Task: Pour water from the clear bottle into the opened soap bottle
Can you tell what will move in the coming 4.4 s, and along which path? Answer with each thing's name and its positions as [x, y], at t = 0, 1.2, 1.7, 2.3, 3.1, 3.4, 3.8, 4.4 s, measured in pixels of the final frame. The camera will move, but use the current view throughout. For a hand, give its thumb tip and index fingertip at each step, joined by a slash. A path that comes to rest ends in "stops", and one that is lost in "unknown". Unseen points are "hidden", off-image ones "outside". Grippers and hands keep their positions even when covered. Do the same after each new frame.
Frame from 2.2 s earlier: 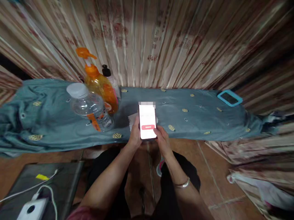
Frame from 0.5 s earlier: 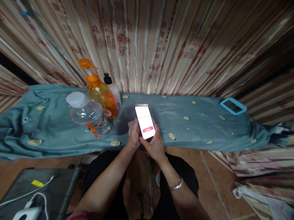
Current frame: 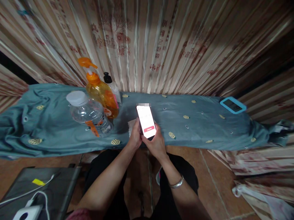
smartphone: [147, 121] [151, 122] [151, 122] [177, 116] [217, 119] [220, 119] [220, 120] [223, 122]
left hand: [138, 117]/[147, 117] [144, 117]/[152, 118] [144, 117]/[152, 118] [144, 117]/[150, 120] [139, 120]/[146, 123] [136, 120]/[144, 122] [132, 118]/[140, 120] [139, 125]/[138, 124]
right hand: [143, 136]/[155, 123] [147, 136]/[158, 123] [148, 135]/[159, 124] [173, 125]/[181, 121] [213, 123]/[220, 126] [216, 124]/[224, 125] [219, 126]/[227, 125] [195, 127]/[203, 121]

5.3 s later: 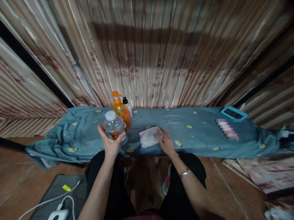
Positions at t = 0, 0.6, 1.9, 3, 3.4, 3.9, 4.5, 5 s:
clear plastic water bottle: [115, 129] [114, 128] [133, 127] stops
white bottle cap: [110, 116] [110, 116] [126, 116] [122, 116] [131, 114] [176, 135] [176, 134] [180, 136]
left hand: [125, 132]/[99, 123] [124, 130]/[110, 125] [139, 134]/[130, 125] stops
right hand: [158, 136]/[160, 129] [161, 130]/[164, 126] [126, 121]/[127, 116] [127, 121]/[128, 114] [137, 115]/[139, 116] [175, 133]/[176, 133] [175, 135]/[177, 131] [178, 136]/[180, 134]

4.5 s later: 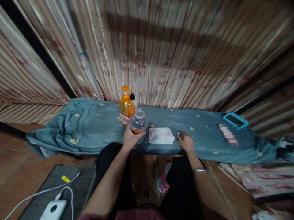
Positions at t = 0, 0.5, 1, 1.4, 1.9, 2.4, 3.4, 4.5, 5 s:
white bottle cap: [180, 135] [183, 137] [186, 137] stops
orange soap bottle: [127, 109] [127, 109] [127, 109] [127, 109] [128, 110] [151, 107] [162, 121] stops
orange pump with tube: [125, 94] [125, 94] [125, 94] [125, 94] [127, 95] [158, 89] [170, 110] stops
left hand: [144, 132]/[133, 119] [144, 132]/[134, 120] [144, 132]/[134, 122] [142, 133]/[132, 122] [142, 133]/[132, 122] [142, 133]/[132, 121] [168, 130]/[158, 112] [169, 130]/[160, 115] [169, 130]/[160, 115]
right hand: [177, 135]/[180, 132] [180, 137]/[183, 135] [169, 134]/[171, 129] [136, 105]/[138, 99] [123, 100]/[128, 101] [152, 95]/[154, 94] [163, 115]/[167, 110] [163, 116]/[169, 109] [165, 115]/[171, 111]

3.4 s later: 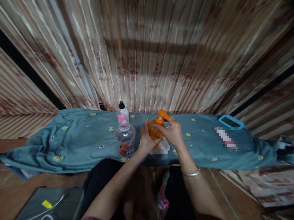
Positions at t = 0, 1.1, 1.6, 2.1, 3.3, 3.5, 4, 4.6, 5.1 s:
orange pump with tube: [160, 118] [161, 117] [162, 117] [161, 116] [172, 111] [176, 99] [194, 88] [225, 88] [205, 85]
left hand: [162, 138]/[149, 120] [162, 139]/[152, 123] stops
right hand: [154, 124]/[158, 118] [154, 125]/[160, 117] [156, 124]/[162, 119] [156, 123]/[160, 119] [169, 115]/[167, 110] [172, 105]/[173, 99] [189, 92]/[189, 86] [225, 87]/[217, 90] [201, 89]/[197, 83]

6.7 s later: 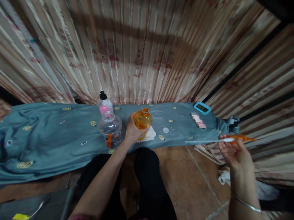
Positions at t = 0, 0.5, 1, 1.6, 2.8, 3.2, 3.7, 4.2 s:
clear plastic water bottle: [111, 130] [111, 130] [111, 130] [111, 130] [111, 130] [111, 130] [110, 131] [120, 139]
orange pump with tube: [234, 139] [185, 132] [176, 127] stops
left hand: [147, 128]/[137, 114] [146, 128]/[136, 114] [146, 128]/[137, 114] [146, 128]/[136, 114] [146, 135]/[129, 116] [130, 155]/[119, 142] [121, 134]/[98, 122] [130, 145]/[116, 132]
right hand: [236, 135]/[229, 136] [182, 131]/[184, 134] [173, 127]/[176, 127] [173, 127]/[177, 125] [138, 132]/[141, 126] [137, 132]/[143, 126] [140, 138]/[150, 126] [142, 155]/[140, 148]

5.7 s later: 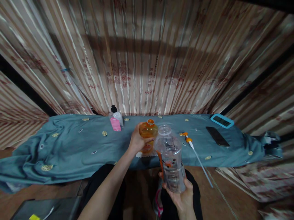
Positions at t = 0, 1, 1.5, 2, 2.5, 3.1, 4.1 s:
clear plastic water bottle: [170, 159] [169, 161] [170, 161] [174, 163] [177, 165] stops
right hand: [185, 177]/[176, 165] [182, 180]/[175, 169] [184, 182]/[177, 172] [192, 186]/[184, 176] [198, 192]/[188, 179] [197, 206]/[190, 184] [198, 202]/[194, 177]

